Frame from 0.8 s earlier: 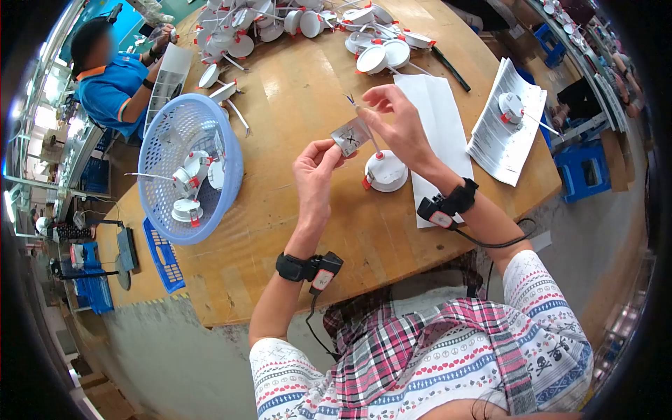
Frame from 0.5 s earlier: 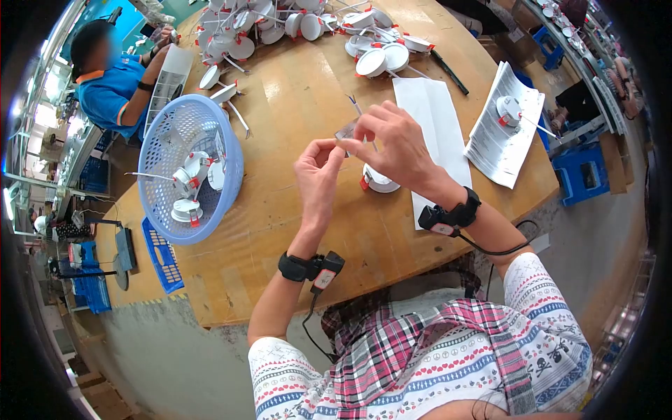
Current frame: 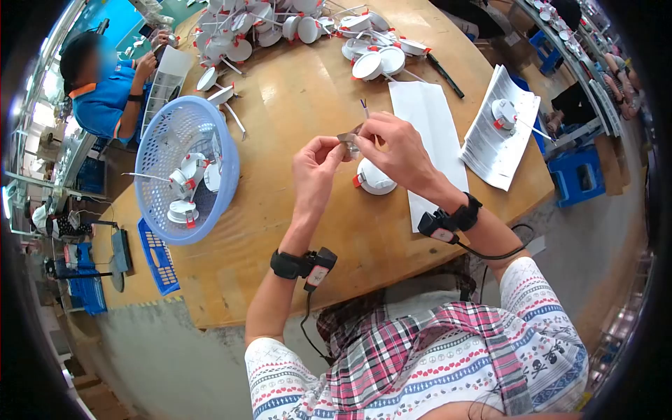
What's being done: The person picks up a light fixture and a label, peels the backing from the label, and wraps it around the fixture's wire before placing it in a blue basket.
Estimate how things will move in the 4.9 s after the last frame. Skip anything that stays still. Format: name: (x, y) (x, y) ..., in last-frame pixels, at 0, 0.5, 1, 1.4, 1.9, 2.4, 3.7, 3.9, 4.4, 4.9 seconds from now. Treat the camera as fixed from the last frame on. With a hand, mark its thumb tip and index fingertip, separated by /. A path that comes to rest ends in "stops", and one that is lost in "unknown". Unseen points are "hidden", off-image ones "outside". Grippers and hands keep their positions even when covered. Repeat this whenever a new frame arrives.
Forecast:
round white light fixture with red clips and wire: (376, 175) (367, 180) (372, 184) (370, 185) stops
left hand: (342, 144)/(345, 144) (330, 133)/(332, 132) (336, 134)/(339, 133) (334, 137)/(337, 139) (334, 142)/(337, 142) (336, 142)/(339, 142) (322, 137)/(332, 134) (327, 137)/(333, 134) (339, 143)/(342, 146) (344, 147)/(346, 146)
right hand: (359, 141)/(366, 143) (377, 153)/(385, 156) (361, 131)/(359, 121) (364, 134)/(362, 122) (362, 122)/(363, 119) (362, 122)/(364, 121) (355, 130)/(354, 133) (354, 129)/(354, 133) (355, 136)/(354, 135) (358, 143)/(357, 143)

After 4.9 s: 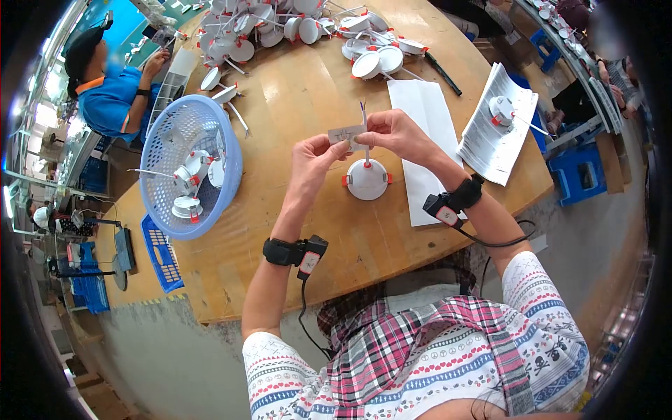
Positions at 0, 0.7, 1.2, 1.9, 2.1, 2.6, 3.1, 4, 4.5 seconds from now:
round white light fixture with red clips and wire: (366, 178) (371, 190) (372, 191) (372, 193) (372, 186) (377, 187) (376, 196) (280, 161) (209, 163)
silver printed label: (346, 138) (349, 146) (351, 148) (351, 147) (360, 138) (364, 144) (358, 154) (237, 119) hidden
left hand: (346, 143)/(348, 142) (334, 142)/(337, 143) (338, 147)/(338, 145) (327, 143)/(328, 141) (338, 157)/(325, 144) (378, 188)/(356, 162) (339, 139)/(346, 145) (298, 174)/(268, 150) (218, 173)/(193, 159)
right hand: (359, 139)/(358, 139) (361, 148)/(357, 148) (365, 149)/(366, 152) (369, 151)/(369, 157) (375, 145)/(376, 154) (363, 129)/(365, 134) (363, 138)/(362, 144) (407, 130)/(397, 132) (407, 157)/(421, 131)

